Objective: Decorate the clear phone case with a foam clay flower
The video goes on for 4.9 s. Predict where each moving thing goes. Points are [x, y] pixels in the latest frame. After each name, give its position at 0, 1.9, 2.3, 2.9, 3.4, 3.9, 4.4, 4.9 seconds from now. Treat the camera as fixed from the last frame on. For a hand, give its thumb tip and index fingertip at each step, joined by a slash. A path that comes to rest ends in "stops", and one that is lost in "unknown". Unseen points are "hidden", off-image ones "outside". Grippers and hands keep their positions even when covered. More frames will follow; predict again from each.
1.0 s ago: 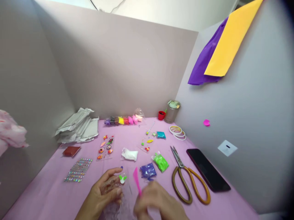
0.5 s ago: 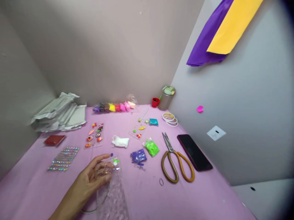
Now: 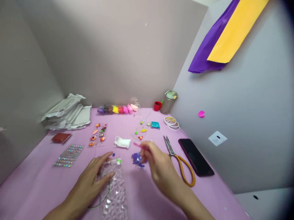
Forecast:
pink plastic sculpting tool: [140, 147] hidden hidden [158, 152] [153, 151] [155, 151] [150, 164] [142, 175]
bag of green foam clay: [152, 149] [152, 149] [152, 149] [152, 149] [151, 149] [151, 150] [140, 161] [133, 168]

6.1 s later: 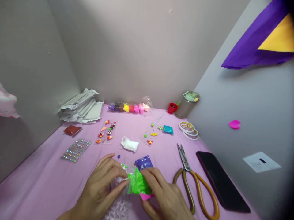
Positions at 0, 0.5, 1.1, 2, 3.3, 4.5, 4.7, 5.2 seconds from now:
pink plastic sculpting tool: [146, 197] [147, 202] [149, 197] [147, 200] [156, 197] [155, 197] [154, 196] [149, 198]
bag of green foam clay: [138, 183] [138, 185] [139, 182] [138, 186] [142, 191] [141, 190] [140, 189] [138, 189]
left hand: [125, 179]/[128, 182] [126, 175]/[122, 179] [125, 176]/[126, 166] [123, 171]/[121, 170] [131, 183]/[130, 184] [133, 192]/[128, 198] [133, 193]/[126, 201] [136, 210]/[129, 219]
right hand: [148, 193]/[138, 172] [147, 194]/[138, 173] [151, 196]/[141, 172] [150, 195]/[140, 175] [152, 199]/[141, 179] [148, 199]/[140, 178] [143, 209]/[143, 175] [140, 203]/[145, 207]

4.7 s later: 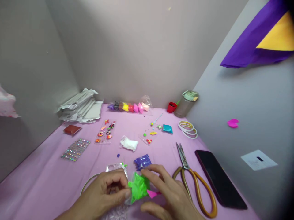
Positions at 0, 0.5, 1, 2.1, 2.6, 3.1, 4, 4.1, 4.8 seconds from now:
pink plastic sculpting tool: [153, 194] [148, 195] [147, 201] [163, 181] [163, 184] [159, 189] [159, 202] stops
bag of green foam clay: [139, 187] [138, 187] [137, 188] [146, 198] [146, 198] [144, 199] [142, 201] [141, 201] [143, 198]
left hand: [133, 191]/[125, 198] [135, 207]/[128, 216] [134, 206]/[131, 217] [132, 192]/[132, 197] [132, 195]/[139, 187] [130, 193]/[136, 195] [131, 193]/[135, 195] [131, 192]/[135, 196] [130, 190]/[133, 194]
right hand: [142, 206]/[142, 173] [139, 201]/[144, 204] [148, 209]/[143, 205] [146, 184]/[151, 192] [146, 185]/[148, 191] [146, 189]/[146, 196] [148, 195]/[145, 200] [147, 196]/[144, 202] [149, 194]/[146, 197]

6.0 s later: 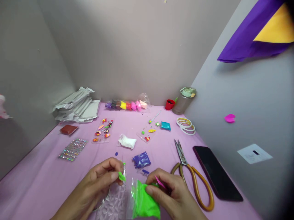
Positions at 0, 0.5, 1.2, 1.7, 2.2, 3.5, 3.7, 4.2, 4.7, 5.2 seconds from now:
pink plastic sculpting tool: [160, 182] [149, 193] [147, 190] [143, 194] [144, 198] [157, 184] [151, 187] [145, 191] [147, 189] [155, 187]
small piece of green foam clay: [122, 177] [131, 186] [135, 187] [135, 190] [135, 190] [127, 186] [126, 185] [123, 182] [121, 179] [122, 176]
left hand: [120, 172]/[121, 175] [131, 184]/[128, 187] [132, 184]/[130, 177] [133, 188]/[131, 180] unknown
right hand: [146, 187]/[151, 194] [135, 195]/[139, 191] [141, 188]/[137, 193] [140, 191]/[137, 198] [139, 194]/[133, 196] [143, 185]/[147, 199] [142, 188]/[146, 202] [143, 195]/[145, 203] [145, 191]/[143, 201] [145, 189]/[143, 196]

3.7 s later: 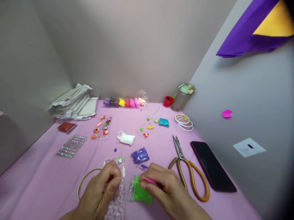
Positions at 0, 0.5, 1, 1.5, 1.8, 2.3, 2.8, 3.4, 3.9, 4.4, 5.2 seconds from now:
pink plastic sculpting tool: [150, 181] [144, 185] [146, 183] [154, 180] [153, 182] [153, 180] [154, 180] [150, 184] [153, 184] [154, 174] [135, 166]
small piece of green foam clay: [125, 179] [122, 176] [120, 173] [121, 170] [121, 169] [121, 166] [128, 175] [136, 187] [131, 185] [118, 174] hidden
left hand: [117, 175]/[116, 189] [122, 166]/[122, 180] [122, 167]/[120, 176] [127, 173]/[126, 177] [123, 169]/[116, 187] [122, 165]/[122, 167] [116, 158]/[112, 168] [134, 187]/[134, 188] [132, 188]/[132, 178] [122, 164]/[122, 186] [111, 154]/[108, 157]
right hand: [141, 181]/[144, 194] [142, 189]/[144, 195] [143, 184]/[141, 194] [144, 182]/[142, 189] [144, 183]/[143, 191] [143, 183]/[143, 191] [143, 182]/[147, 192] [133, 189]/[134, 191] [138, 185]/[137, 192] [142, 174]/[143, 183] [116, 181]/[124, 169]

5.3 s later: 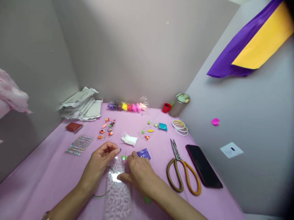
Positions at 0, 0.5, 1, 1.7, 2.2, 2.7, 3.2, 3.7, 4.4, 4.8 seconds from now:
clear textured phone case: [119, 188] [120, 183] [129, 180] [128, 182] [125, 183] [123, 184] [125, 183] stops
pink plastic sculpting tool: [140, 161] [131, 157] [144, 165] [144, 168] [142, 170] [139, 172] [142, 170] stops
small piece of green foam clay: hidden hidden [122, 158] [125, 162] [124, 161] [121, 159] [124, 160] [125, 161] [126, 163] [130, 165]
left hand: [121, 148]/[117, 152] [110, 142]/[111, 144] [123, 159]/[121, 158] [121, 162]/[122, 164] [118, 161]/[121, 163] [116, 159]/[118, 161] [121, 161]/[121, 158] [121, 161]/[123, 162] [120, 165]/[125, 163] [122, 164]/[130, 163]
right hand: [120, 178]/[127, 166] [119, 169]/[120, 163] [136, 175]/[133, 170] [137, 179]/[133, 172] [135, 183]/[131, 175] [131, 182]/[127, 176] [134, 177]/[133, 177] [135, 177]/[134, 177] [136, 177]/[134, 176] [135, 178]/[133, 174]

